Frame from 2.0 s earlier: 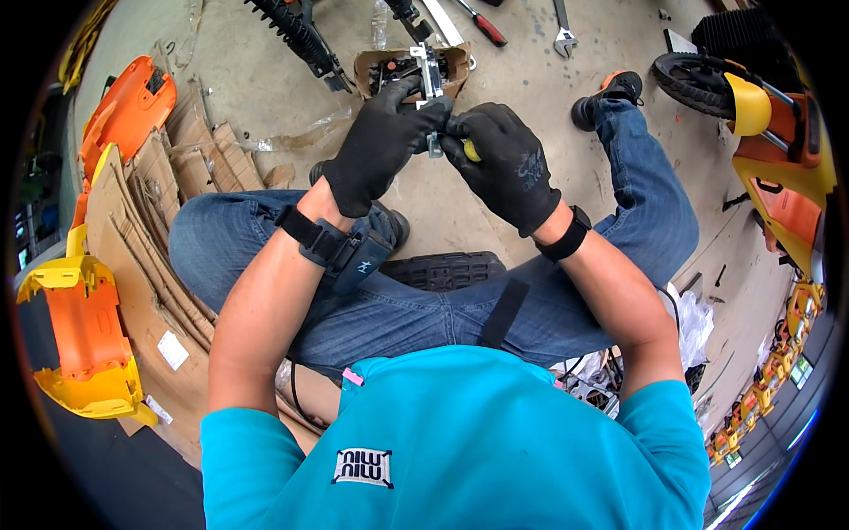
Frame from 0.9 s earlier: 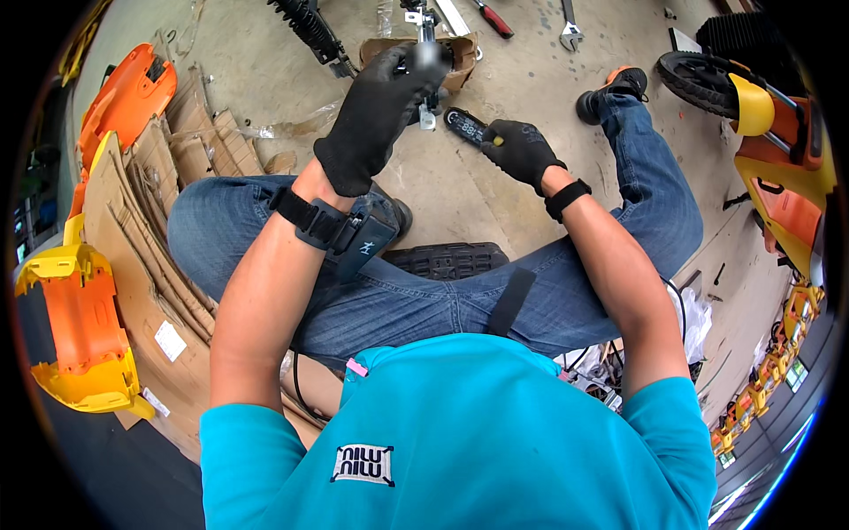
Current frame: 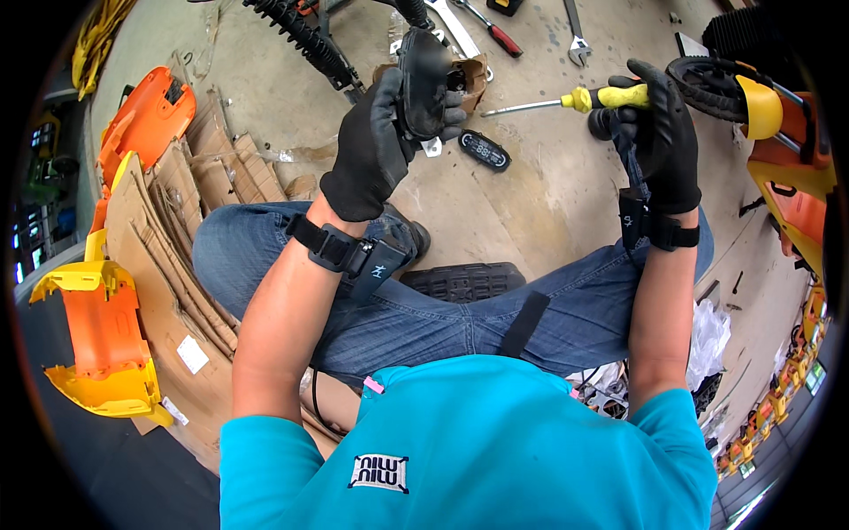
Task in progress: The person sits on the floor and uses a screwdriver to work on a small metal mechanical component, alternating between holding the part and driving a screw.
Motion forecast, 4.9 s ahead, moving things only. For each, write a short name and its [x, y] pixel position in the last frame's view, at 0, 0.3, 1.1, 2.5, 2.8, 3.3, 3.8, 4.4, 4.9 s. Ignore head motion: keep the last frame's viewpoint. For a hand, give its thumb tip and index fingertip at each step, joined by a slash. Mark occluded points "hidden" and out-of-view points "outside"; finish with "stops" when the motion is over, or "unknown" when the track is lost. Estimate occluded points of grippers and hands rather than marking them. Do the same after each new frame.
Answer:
yellow-handled screwdriver: [581, 99] [576, 94] [579, 79] [555, 78] [553, 81] [554, 84] stops
black oval display unit with metal bracket: [423, 90] [427, 91] [447, 96] [439, 85] [433, 86] [435, 88] stops
left hand: [388, 75]/[439, 75] [392, 72]/[446, 75] [419, 80]/[465, 85] [443, 94]/[453, 80] [443, 96]/[443, 85] [444, 97]/[444, 87] [445, 104]/[444, 98] stops
right hand: [657, 85]/[628, 63] [655, 86]/[629, 71] [653, 83]/[623, 71] [619, 86]/[595, 100] [614, 93]/[593, 104] [602, 102]/[589, 94] [611, 101]/[595, 91] [611, 100]/[596, 86] [611, 101]/[588, 96]

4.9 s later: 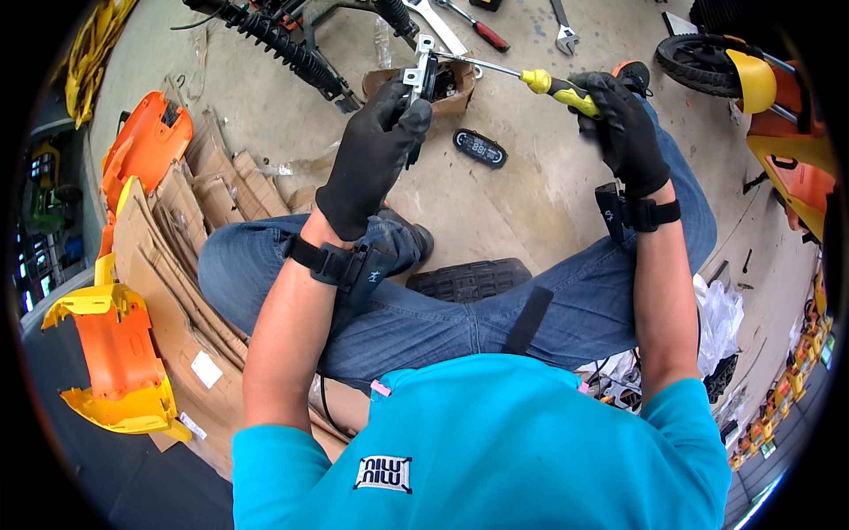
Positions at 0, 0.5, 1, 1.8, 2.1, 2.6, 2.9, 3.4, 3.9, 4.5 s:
right hand: [596, 86]/[573, 84] [581, 101]/[565, 88] [584, 95]/[568, 90] [600, 83]/[589, 68] [601, 81]/[576, 81] [586, 93]/[566, 90] [592, 83]/[577, 67] [588, 85]/[576, 67] [607, 64]/[579, 63] [602, 73]/[578, 75]

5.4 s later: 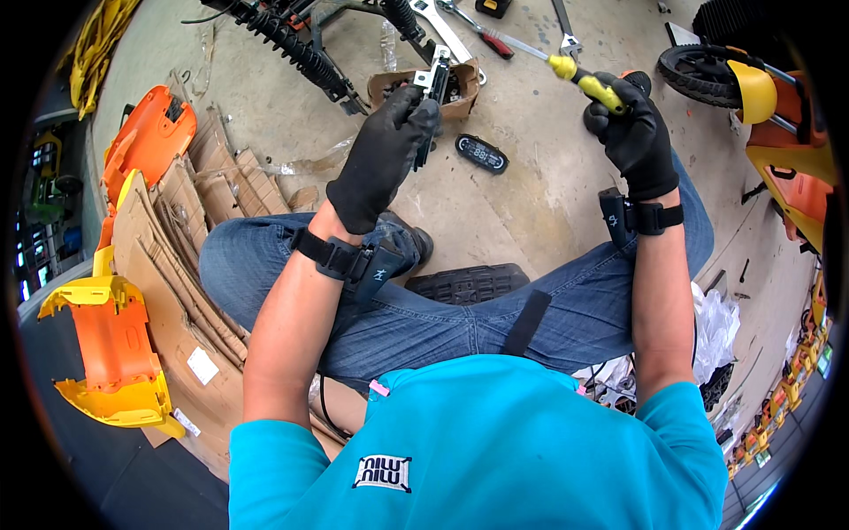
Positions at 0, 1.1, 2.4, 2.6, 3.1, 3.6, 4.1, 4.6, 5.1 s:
yellow-handled screwdriver: [562, 66] [529, 102] [518, 112] [530, 100] [534, 106] [544, 106] [565, 90] [525, 109] [489, 139]
black oval display unit with metal bracket: [432, 102] [467, 127] [425, 111] [442, 124] [465, 165] [464, 160] [482, 89] [460, 97] [436, 106]
left hand: [433, 104]/[441, 105] [469, 149]/[467, 139] [410, 94]/[438, 104] [416, 100]/[457, 114] [459, 113]/[492, 154] [432, 120]/[441, 97] [451, 119]/[462, 101] [441, 105]/[444, 67] [419, 96]/[457, 88]
right hand: [626, 80]/[597, 72] [504, 133]/[508, 126] [501, 141]/[500, 139] [505, 124]/[497, 117] [510, 132]/[493, 111] [519, 142]/[500, 114] [544, 121]/[529, 91] [509, 145]/[493, 133] [473, 175]/[463, 159]

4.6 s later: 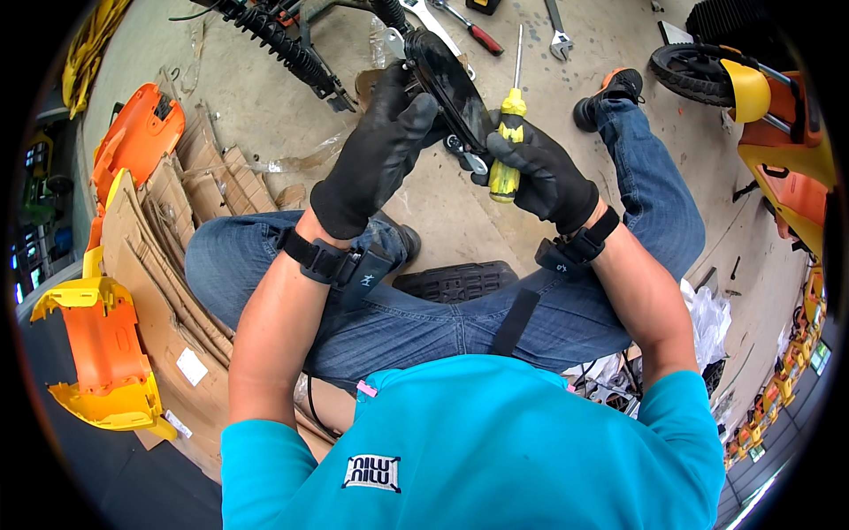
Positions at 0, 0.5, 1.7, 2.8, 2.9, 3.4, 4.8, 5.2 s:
yellow-handled screwdriver: [513, 106] [477, 136] [514, 72] [514, 81] [519, 81] [515, 92] stops
black oval display unit with metal bracket: [447, 93] [423, 102] [385, 94] [389, 98] [392, 100] [394, 106] stops
left hand: [428, 102]/[432, 63] [405, 92]/[445, 84] [361, 72]/[401, 64] [379, 78]/[389, 55] [381, 82]/[394, 60] [386, 86]/[395, 64] [394, 95]/[396, 63] [388, 91]/[391, 65]
right hand: [497, 142]/[481, 129] [460, 172]/[450, 156] [584, 81]/[563, 68] [570, 93]/[557, 99] [570, 95]/[559, 87] [578, 96]/[556, 100] [577, 91]/[550, 96] [568, 101]/[552, 90]

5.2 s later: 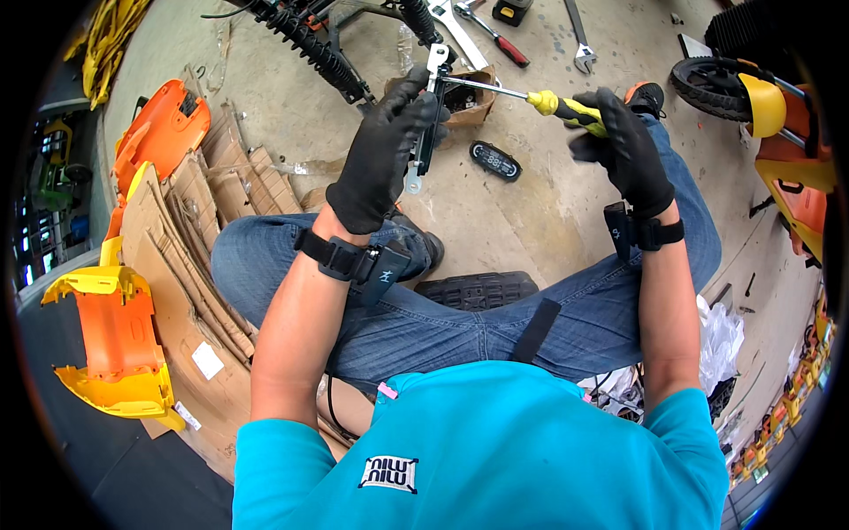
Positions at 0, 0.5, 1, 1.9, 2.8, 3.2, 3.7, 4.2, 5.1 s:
right hand: [594, 116]/[579, 104] [604, 100]/[583, 97] [603, 102]/[587, 93] [596, 108]/[574, 103] [593, 119]/[577, 110] [607, 94]/[583, 92] [609, 97]/[586, 89] stops

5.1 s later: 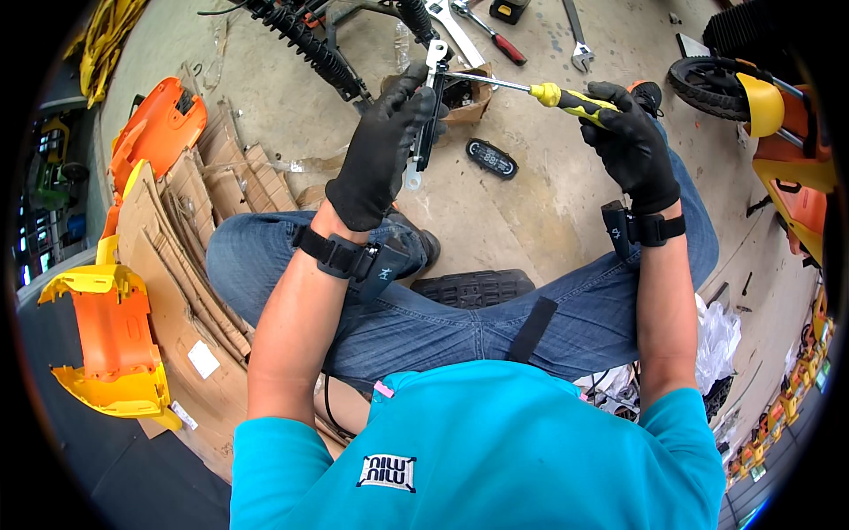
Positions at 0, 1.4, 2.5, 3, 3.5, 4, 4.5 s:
yellow-handled screwdriver: [548, 94] [551, 87] [539, 104] [538, 113] stops
black oval display unit with metal bracket: [428, 114] [414, 105] [424, 97] stops
left hand: [425, 96]/[426, 71] [400, 82]/[423, 75] [406, 86]/[415, 58] [413, 81]/[419, 55] [417, 87]/[424, 61] [421, 84]/[424, 59] [425, 84]/[434, 62]
right hand: [611, 97]/[586, 86] [614, 102]/[594, 91] [598, 110]/[578, 99] [594, 110]/[572, 121] [584, 118]/[572, 108] [592, 108]/[575, 105] [595, 114]/[574, 123]

